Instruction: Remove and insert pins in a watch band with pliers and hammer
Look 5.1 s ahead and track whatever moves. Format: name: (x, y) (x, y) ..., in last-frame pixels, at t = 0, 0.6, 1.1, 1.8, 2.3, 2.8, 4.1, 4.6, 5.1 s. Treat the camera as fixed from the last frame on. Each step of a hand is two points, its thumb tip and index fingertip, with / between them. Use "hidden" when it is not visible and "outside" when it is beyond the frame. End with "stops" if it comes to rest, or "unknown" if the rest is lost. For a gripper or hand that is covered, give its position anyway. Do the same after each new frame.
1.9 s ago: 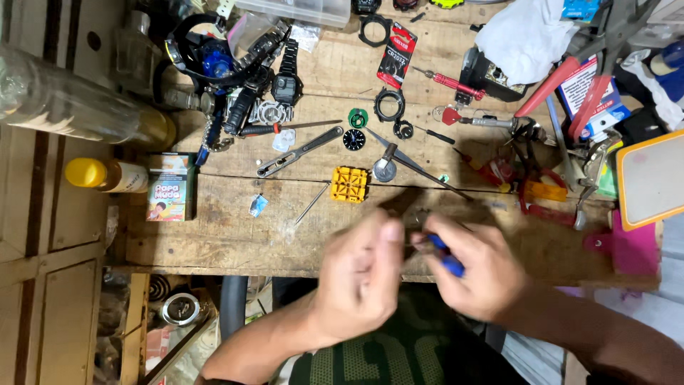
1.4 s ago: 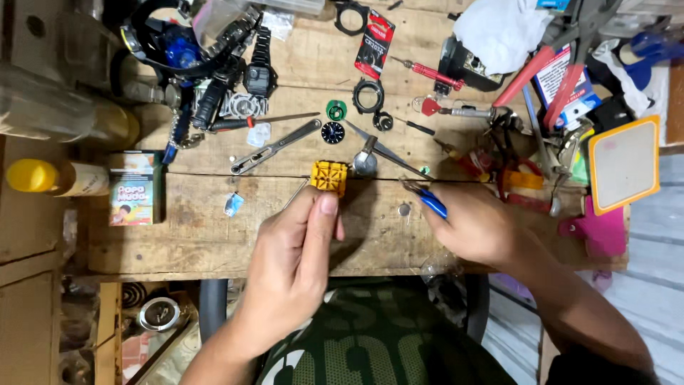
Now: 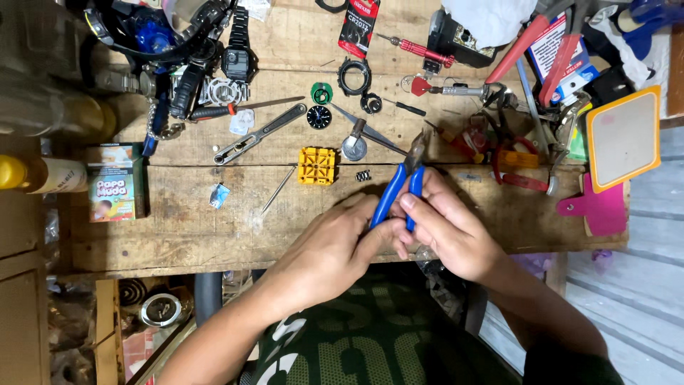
black metal-band wristwatch: hidden hidden (311, 232) (353, 262) (386, 266) (343, 267) (366, 236) (365, 245) (363, 249)
blue-handled cutting pliers: (402, 190) (381, 224) (458, 127) stops
left hand: (398, 225)/(400, 231) (380, 258)/(363, 288) (317, 167)/(324, 182) (374, 221)/(382, 199) (399, 285)/(400, 251) (361, 243)/(365, 234) (367, 233)/(371, 228) (361, 242)/(364, 238) (361, 245)/(364, 245)
right hand: (407, 199)/(396, 197) (380, 224)/(393, 252) (457, 131)/(465, 133) (380, 258)/(384, 237) (408, 250)/(406, 240) (343, 309)/(334, 299) (401, 215)/(393, 200) (394, 222)/(386, 215) (389, 228)/(385, 219)

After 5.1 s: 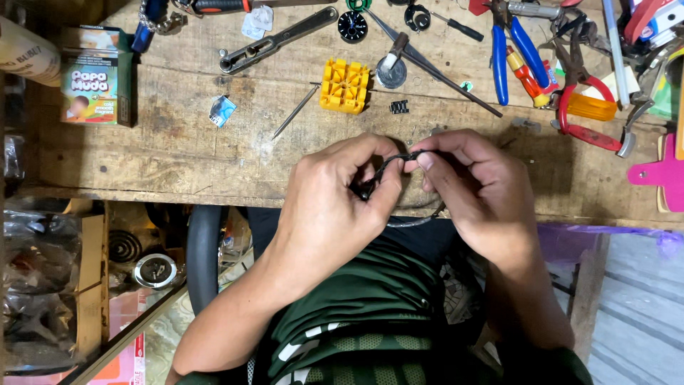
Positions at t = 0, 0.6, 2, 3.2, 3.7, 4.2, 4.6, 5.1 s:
black metal-band wristwatch: (393, 180) (397, 180) (411, 173) (379, 170) (382, 169) (391, 169) stops
small watchmaker's hammer with white tip: (435, 73) (435, 73) (435, 73) (435, 73) (435, 73) (435, 73) (442, 74) (430, 166)
left hand: (395, 166)/(399, 166) (395, 165)/(399, 170) (407, 161)/(404, 172) (378, 163)/(375, 156) (379, 158)/(377, 158) (377, 153)/(378, 155) (377, 156)/(375, 161) (375, 154)/(369, 161)
right hand: (427, 160)/(422, 150) (424, 157)/(422, 147) (438, 155)/(428, 151) (394, 149)/(389, 148) (394, 151)/(387, 143) (458, 99)/(465, 76) (490, 102)/(487, 98) (457, 198)/(450, 181)

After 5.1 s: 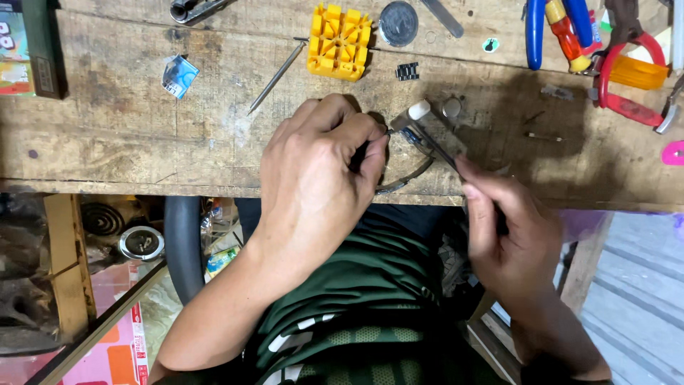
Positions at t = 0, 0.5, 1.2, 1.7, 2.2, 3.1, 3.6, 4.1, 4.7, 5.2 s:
black metal-band wristwatch: (393, 156) (393, 152) (392, 143) (391, 137) (387, 142) (377, 142) (389, 144) stops
small watchmaker's hammer with white tip: (440, 148) (492, 145) (519, 85) (499, 68) (507, 81) (507, 81) (507, 81) (518, 67) (434, 154) (443, 149)
left hand: (376, 137)/(369, 147) (374, 133)/(369, 148) (382, 128)/(381, 125) (379, 122)/(375, 117) (379, 127)/(379, 116) (381, 133)/(376, 125) (377, 133)/(377, 131) stops
right hand: (472, 188)/(465, 168) (506, 197)/(509, 184) (558, 119)/(561, 109) (507, 105)/(512, 91) (400, 132)/(406, 122) (397, 126)/(402, 123) (478, 105)/(489, 84) (547, 96)/(560, 88) (454, 187)/(449, 168) (453, 194)/(455, 179)

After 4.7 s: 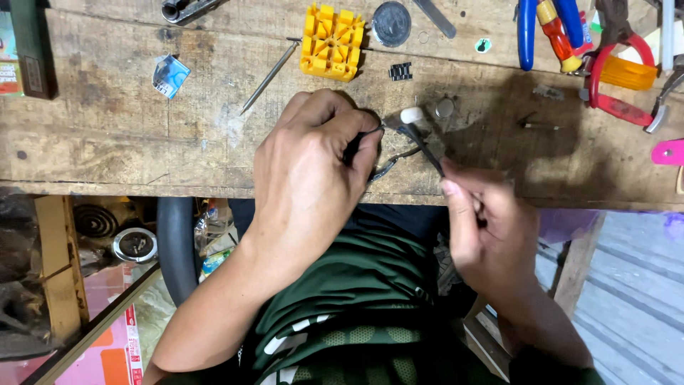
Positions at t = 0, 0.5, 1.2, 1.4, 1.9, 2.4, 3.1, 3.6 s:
small watchmaker's hammer with white tip: (430, 155) (438, 150) (456, 142) (423, 155) (446, 148) (433, 149) (436, 111) (420, 98)
left hand: (371, 133)/(369, 135) (376, 134)/(371, 134) (375, 132)/(369, 136) (373, 132)/(367, 136) (377, 130)/(367, 139) (376, 131)/(365, 140) (381, 134)/(370, 138) (373, 135)/(382, 125)
right hand: (449, 188)/(444, 169) (448, 195)/(450, 180) (467, 188)/(472, 197) (445, 192)/(443, 177) (451, 188)/(454, 174) (446, 189)/(442, 182) (418, 148)/(427, 121) (407, 129)/(409, 127)

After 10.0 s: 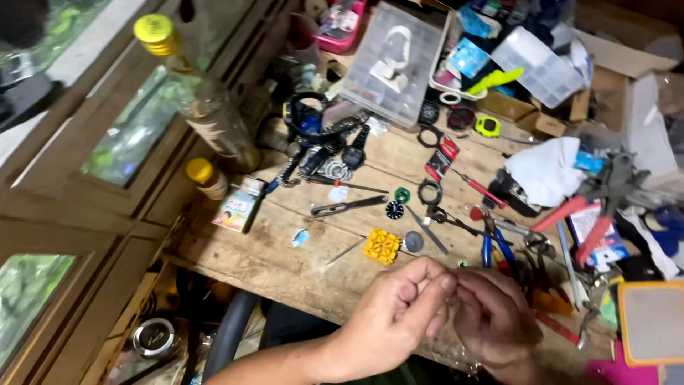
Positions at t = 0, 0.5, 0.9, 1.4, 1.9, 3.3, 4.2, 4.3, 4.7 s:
black metal-band wristwatch: hidden (459, 269) (469, 273) (469, 275) (474, 277) (404, 241) (424, 240) (427, 245) (449, 246)
red-handled pliers: (540, 280) (540, 280) (540, 280) (540, 280) (540, 280) hidden (553, 269) (544, 272) (553, 271)
left hand: (450, 278)/(446, 304) (468, 267)/(471, 276) (480, 272)/(482, 272) (483, 275)/(482, 278) (481, 277)/(484, 283) (398, 241)/(404, 246) (419, 235)/(430, 247) (423, 239)/(434, 251) (443, 248)/(457, 263)
right hand: (464, 285)/(458, 278) (480, 274)/(480, 263) (486, 282)/(490, 269) (487, 278)/(491, 274) (500, 280)/(491, 273) (491, 248)/(520, 229) (532, 278)/(554, 272) (536, 281)/(556, 272) (565, 278)/(578, 272)

